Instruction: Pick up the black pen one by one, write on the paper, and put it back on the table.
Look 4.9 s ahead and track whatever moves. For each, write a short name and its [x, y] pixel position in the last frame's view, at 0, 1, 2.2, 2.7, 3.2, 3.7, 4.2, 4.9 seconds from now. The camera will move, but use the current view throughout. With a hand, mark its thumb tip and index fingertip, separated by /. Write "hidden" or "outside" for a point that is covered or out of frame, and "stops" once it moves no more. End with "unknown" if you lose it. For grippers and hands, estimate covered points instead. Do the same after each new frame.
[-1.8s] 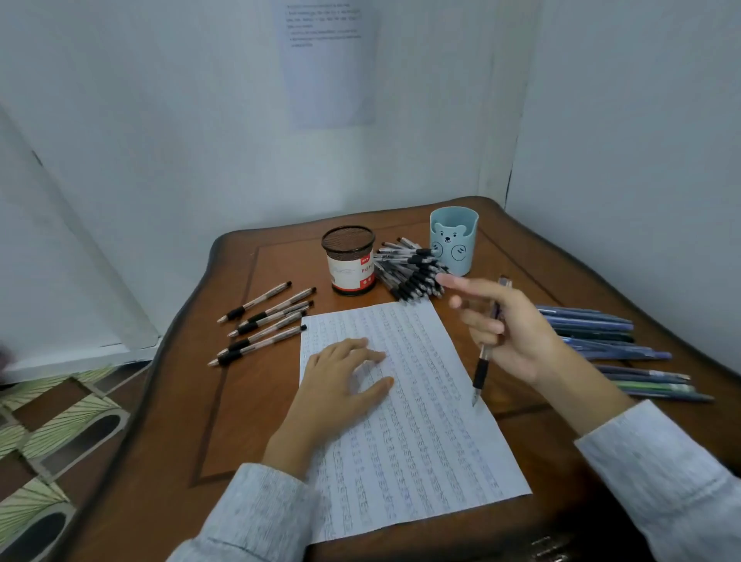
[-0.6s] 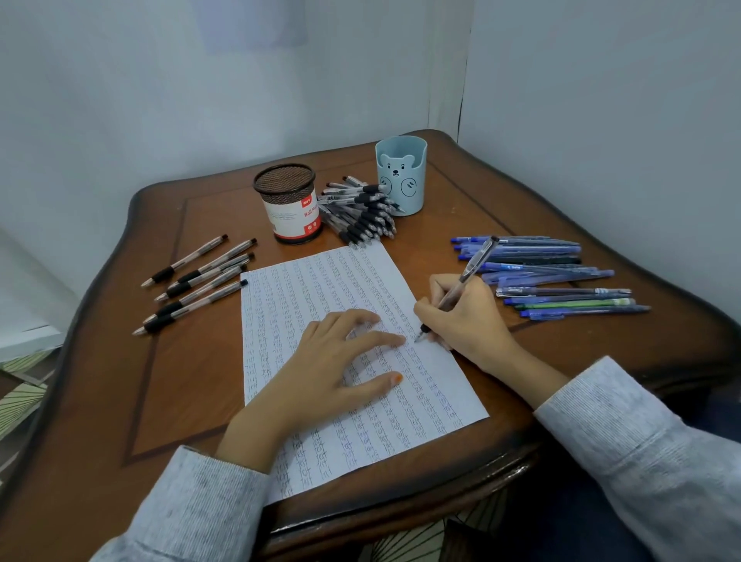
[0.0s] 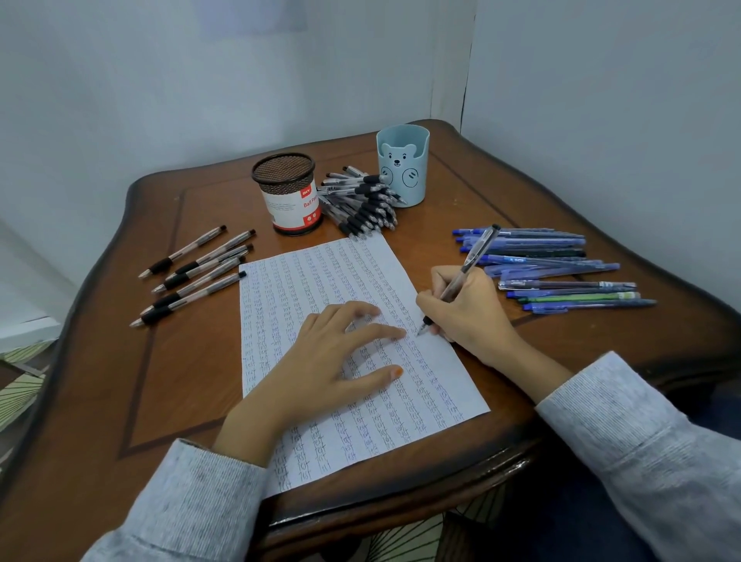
black pen with clear barrel: [460, 278] [465, 276] [417, 241] [349, 189] hidden hidden hidden hidden
black pen with clear barrel: [189, 299] [189, 299] [189, 299] [189, 299] [189, 299] [189, 299] [194, 297] [416, 266]
left hand: [402, 369]/[409, 333] [400, 370]/[410, 332] [340, 308]/[336, 285] [340, 297]/[332, 278] [339, 298]/[331, 279] [227, 338]/[227, 313] [221, 356]/[211, 315] [248, 359]/[248, 340]
right hand: [420, 294]/[439, 306] [427, 289]/[446, 304] [413, 270]/[398, 236] [364, 195]/[365, 194] [361, 212]/[358, 208] [286, 260]/[274, 259] [231, 277]/[230, 269] [411, 204]/[389, 199]

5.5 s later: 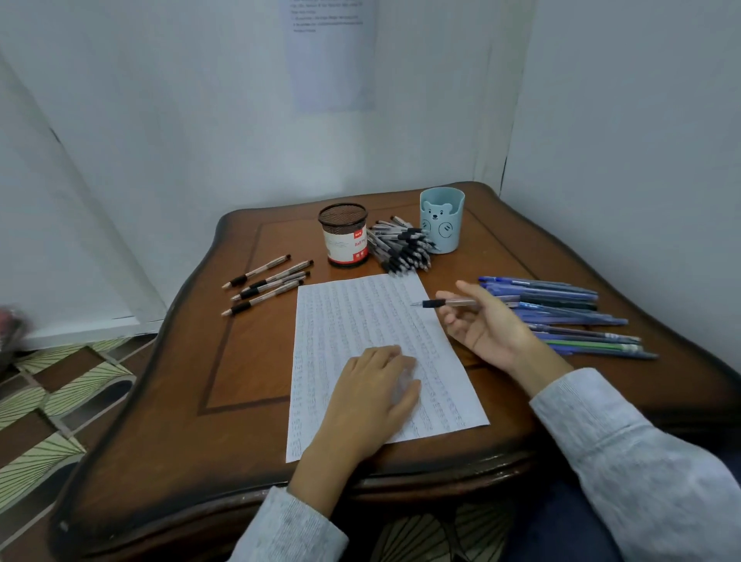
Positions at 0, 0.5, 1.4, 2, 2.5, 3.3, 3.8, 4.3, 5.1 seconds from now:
black pen with clear barrel: [463, 301] [485, 315] [477, 316] [482, 315] [481, 315] [458, 326] [442, 314] [425, 298] [385, 232]
left hand: [421, 378]/[419, 356] [426, 383]/[429, 360] [424, 383]/[431, 362] [424, 383]/[430, 363] [424, 382]/[431, 361] [423, 379]/[429, 358] [372, 335]/[378, 318] [359, 326]/[357, 308] [347, 325]/[350, 302]
right hand: [454, 284]/[438, 300] [430, 310]/[454, 334] [444, 328]/[461, 340] [449, 326]/[465, 340] [447, 328]/[461, 341] [439, 304]/[437, 303] [433, 313]/[436, 313] [427, 324]/[421, 301] [388, 227]/[393, 221]

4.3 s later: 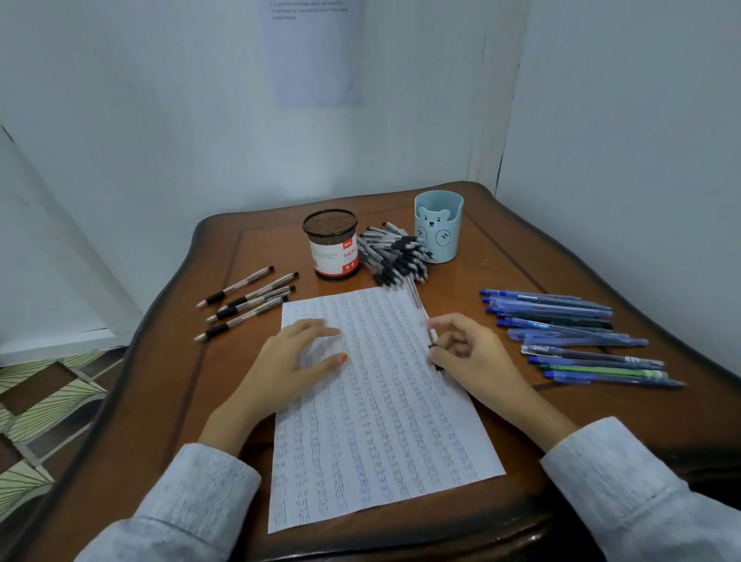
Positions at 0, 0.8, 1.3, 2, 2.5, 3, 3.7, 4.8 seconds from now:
black pen with clear barrel: [425, 322] [380, 245] hidden hidden hidden hidden hidden hidden
black pen with clear barrel: [251, 304] [251, 304] [251, 304] [274, 294] [373, 257] [468, 314] [489, 343] [480, 349]
left hand: [349, 354]/[348, 331] [336, 352]/[339, 322] [333, 354]/[334, 324] [329, 354]/[331, 325] [332, 355]/[332, 327] [310, 341]/[318, 339] [432, 437]/[432, 406] [430, 437]/[433, 408]
right hand: [426, 349]/[419, 323] [380, 235]/[385, 229] [306, 287]/[299, 281] [306, 290]/[306, 285] [373, 216]/[375, 222] [460, 239]/[447, 274] [427, 337]/[449, 357] [445, 359]/[463, 375]

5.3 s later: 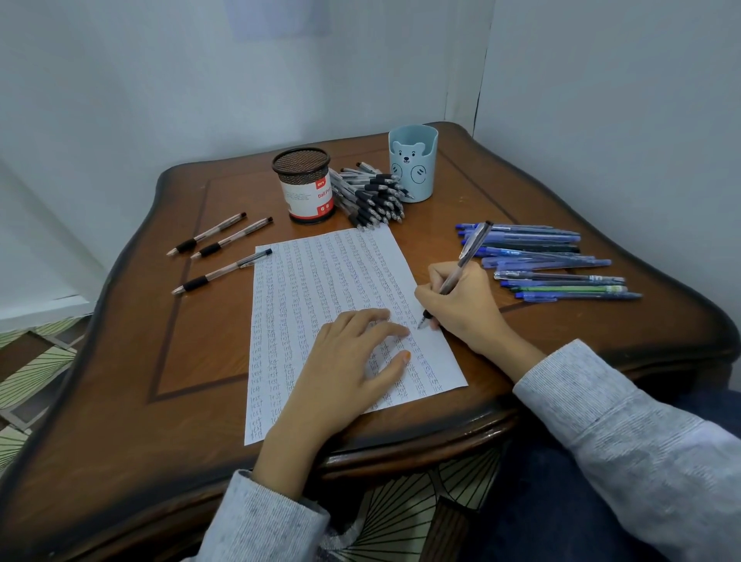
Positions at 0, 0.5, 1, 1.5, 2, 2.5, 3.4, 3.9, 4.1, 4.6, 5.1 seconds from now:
black pen with clear barrel: [456, 272] [456, 271] [436, 280] [425, 265] [403, 208] [356, 165] hidden hidden hidden hidden hidden
black pen with clear barrel: [222, 271] [222, 271] [222, 271] [222, 271] [222, 271] [222, 271] [222, 271] [247, 253] [280, 221] [398, 233] [455, 286]
left hand: [410, 353]/[411, 332] [408, 354]/[411, 332] [409, 356]/[413, 333] [403, 346]/[407, 326] [309, 284]/[314, 269] [309, 281]/[313, 264] [310, 281]/[312, 261] [308, 282]/[311, 262] [309, 283]/[311, 263] [305, 287]/[308, 267] [307, 296]/[310, 279]
right hand: [422, 288]/[442, 300] [426, 285]/[440, 299] [416, 253]/[410, 258] [427, 260]/[406, 263] [414, 217]/[398, 217] [370, 156]/[371, 151] [276, 241]/[269, 237] [289, 240]/[285, 237] [310, 207]/[305, 202] [380, 166]/[363, 175] [431, 226]/[403, 229]

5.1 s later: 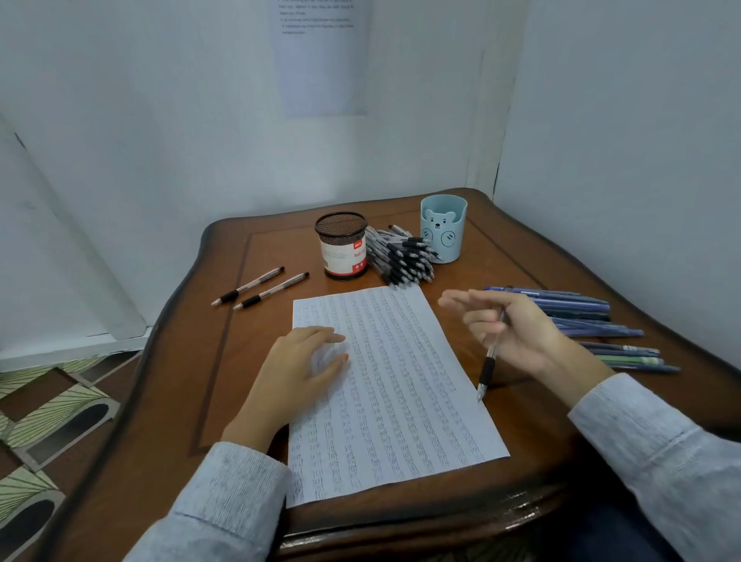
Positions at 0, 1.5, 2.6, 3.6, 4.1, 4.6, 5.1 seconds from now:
black pen with clear barrel: [492, 351] [511, 347] [507, 349] [501, 347] [477, 352] [460, 330] [407, 231]
left hand: [346, 353]/[348, 336] [448, 421]/[446, 389] [445, 419]/[450, 392] [447, 420]/[450, 393] [422, 391]/[422, 364] [380, 348]/[375, 326] [365, 342]/[365, 325]
right hand: [467, 292]/[439, 293] [464, 343]/[485, 371] [466, 354]/[482, 373] [469, 320]/[471, 338] [455, 336]/[446, 320] [461, 349]/[448, 300] [415, 249]/[414, 233]

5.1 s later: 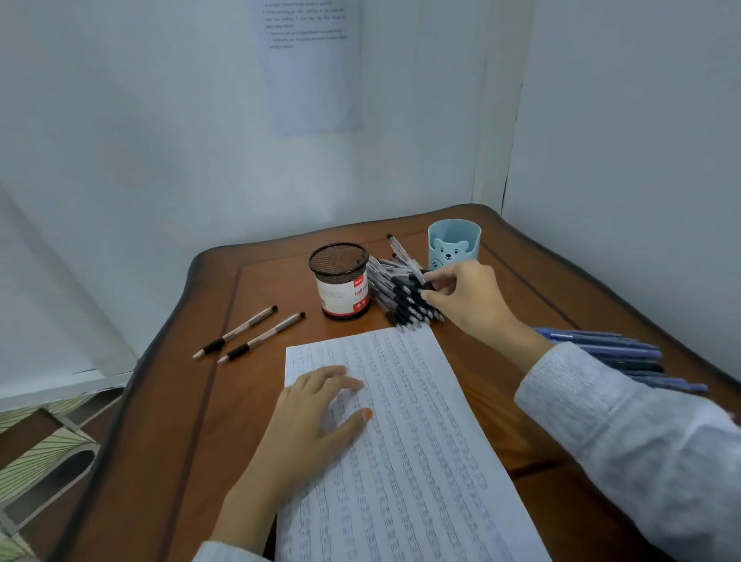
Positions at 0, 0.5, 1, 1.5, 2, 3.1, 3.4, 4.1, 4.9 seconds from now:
black pen with clear barrel: [415, 269] [397, 278] hidden hidden hidden hidden hidden hidden hidden
black pen with clear barrel: [262, 337] [262, 337] [262, 337] [265, 333] [327, 298] [536, 410] [533, 431] [528, 431] [531, 426]
left hand: [370, 408]/[369, 383] [370, 407]/[366, 371] [364, 405]/[356, 365] [360, 406]/[352, 364] [360, 404]/[352, 367] [440, 493]/[441, 443] [456, 528]/[458, 463] stops
right hand: [424, 287]/[422, 268] [399, 268]/[399, 259] [315, 324]/[298, 310] [301, 320]/[297, 325] [340, 265]/[342, 274] [480, 376]/[476, 404] [464, 411]/[503, 452] [475, 426]/[504, 461] [481, 424]/[504, 457]

